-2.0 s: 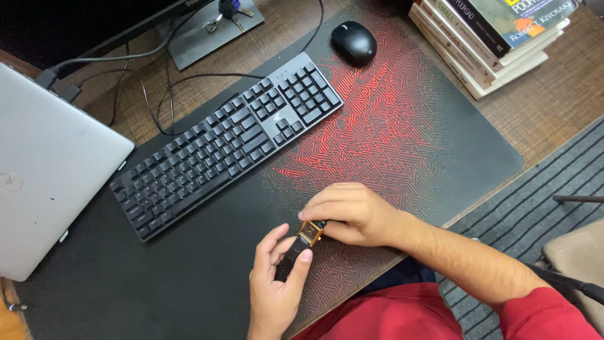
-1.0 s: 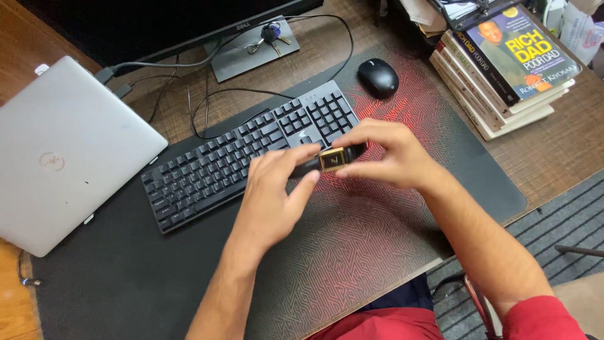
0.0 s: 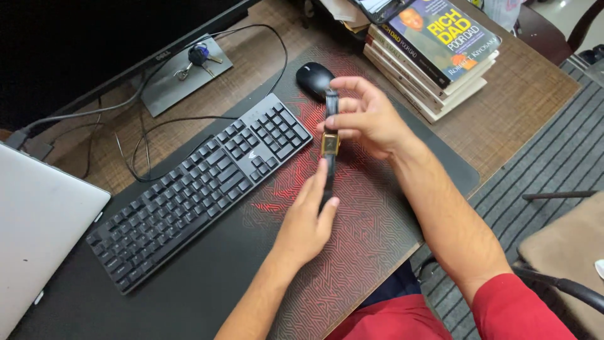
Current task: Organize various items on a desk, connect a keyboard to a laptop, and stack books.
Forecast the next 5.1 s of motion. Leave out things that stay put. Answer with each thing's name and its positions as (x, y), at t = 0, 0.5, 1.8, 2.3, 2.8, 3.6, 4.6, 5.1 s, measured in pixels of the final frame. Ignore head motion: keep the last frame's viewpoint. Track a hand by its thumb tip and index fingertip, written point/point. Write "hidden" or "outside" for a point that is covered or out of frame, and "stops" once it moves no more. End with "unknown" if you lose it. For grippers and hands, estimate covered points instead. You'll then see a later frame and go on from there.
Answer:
gold wristwatch with black strap: (330, 144) (422, 22) (432, 43) (429, 46) (430, 37) stops
black wireless mouse: (314, 80) (314, 80) (314, 80) (314, 80) (314, 80) (351, 134) (376, 140) (376, 140)
grey and black backlit keyboard: (202, 193) (202, 193) (202, 193) (202, 193) (202, 193) (202, 193) (204, 204) (216, 247)
left hand: (337, 203)/(325, 162) (350, 217)/(350, 186) (347, 216)/(347, 190) (346, 215)/(345, 190) (344, 216)/(344, 191) (344, 218)/(345, 192) (129, 270)/(98, 271) (155, 321)/(111, 330)
right hand: (333, 120)/(332, 87) (424, 18)/(425, 0) (444, 51)/(458, 30) (438, 53)/(451, 32) (432, 49)/(449, 28) (341, 152)/(359, 105) (262, 142)/(280, 106) (285, 192)/(291, 149)

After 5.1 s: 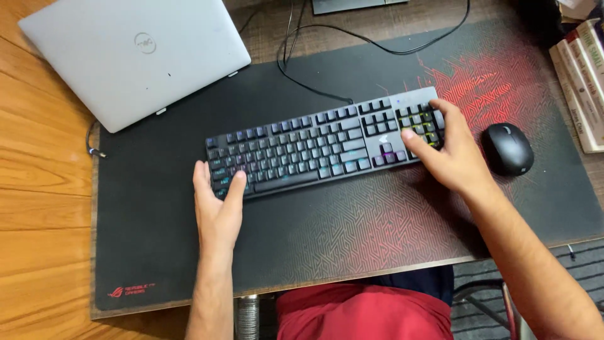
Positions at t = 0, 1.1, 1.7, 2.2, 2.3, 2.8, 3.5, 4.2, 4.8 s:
grey and black backlit keyboard: (326, 144) (325, 172) (327, 156) stops
left hand: (240, 174)/(199, 162) (216, 183)/(202, 174) (196, 103)/(186, 82) (202, 97)/(185, 76) (203, 95)/(186, 74) (207, 98)/(194, 83) (210, 99)/(208, 98) (216, 101)/(213, 102) (215, 105)/(212, 106)
right hand: (409, 134)/(436, 99) (397, 163)/(428, 119) (287, 178)/(282, 142) (283, 202)/(268, 140) (290, 210)/(266, 142) (281, 210)/(261, 145) (384, 15)/outside outside outside

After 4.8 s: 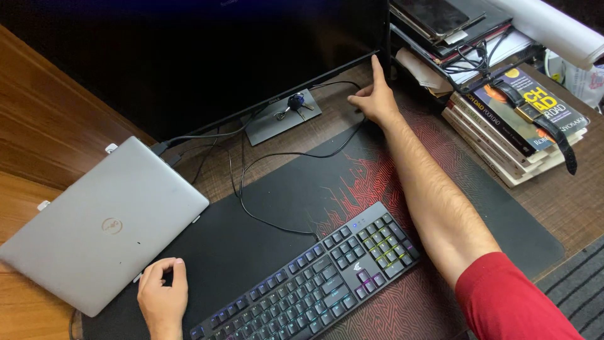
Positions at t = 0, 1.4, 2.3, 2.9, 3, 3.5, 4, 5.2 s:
key bunch with blue and black heads: (296, 103) (311, 110) (483, 133) (454, 152) (457, 147) (442, 140) (465, 146) (465, 146)
left hand: (178, 262)/(175, 262) (168, 266)/(165, 266) (169, 260)/(167, 260) (167, 261)/(165, 263) (165, 261)/(163, 262) (164, 264)/(164, 265) (164, 265)/(164, 267) (263, 328)/(224, 252)
right hand: (351, 101)/(378, 55) (321, 121)/(325, 120) (538, 118)/(531, 120) (488, 163)/(497, 167) (488, 166)/(497, 171) (439, 146)/(446, 138) (316, 136)/(317, 129) (420, 210)/(427, 170)

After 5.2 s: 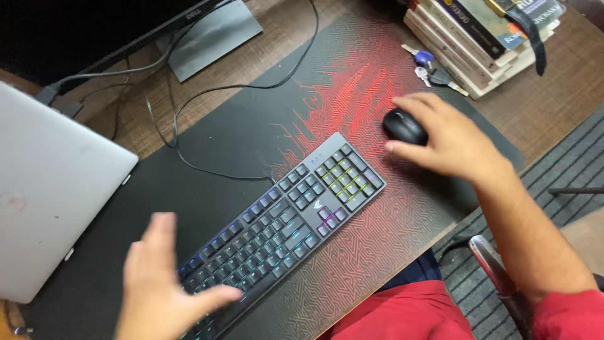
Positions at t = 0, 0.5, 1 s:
black wireless mouse: (405, 127) (392, 131) (425, 163)
grey and black backlit keyboard: (274, 244) (265, 243) (268, 272)
left hand: (228, 289)/(169, 219) (270, 302)/(247, 215) (312, 260)/(221, 178)
right hand: (390, 146)/(396, 99) (377, 144)/(383, 96) (353, 208)/(345, 135)

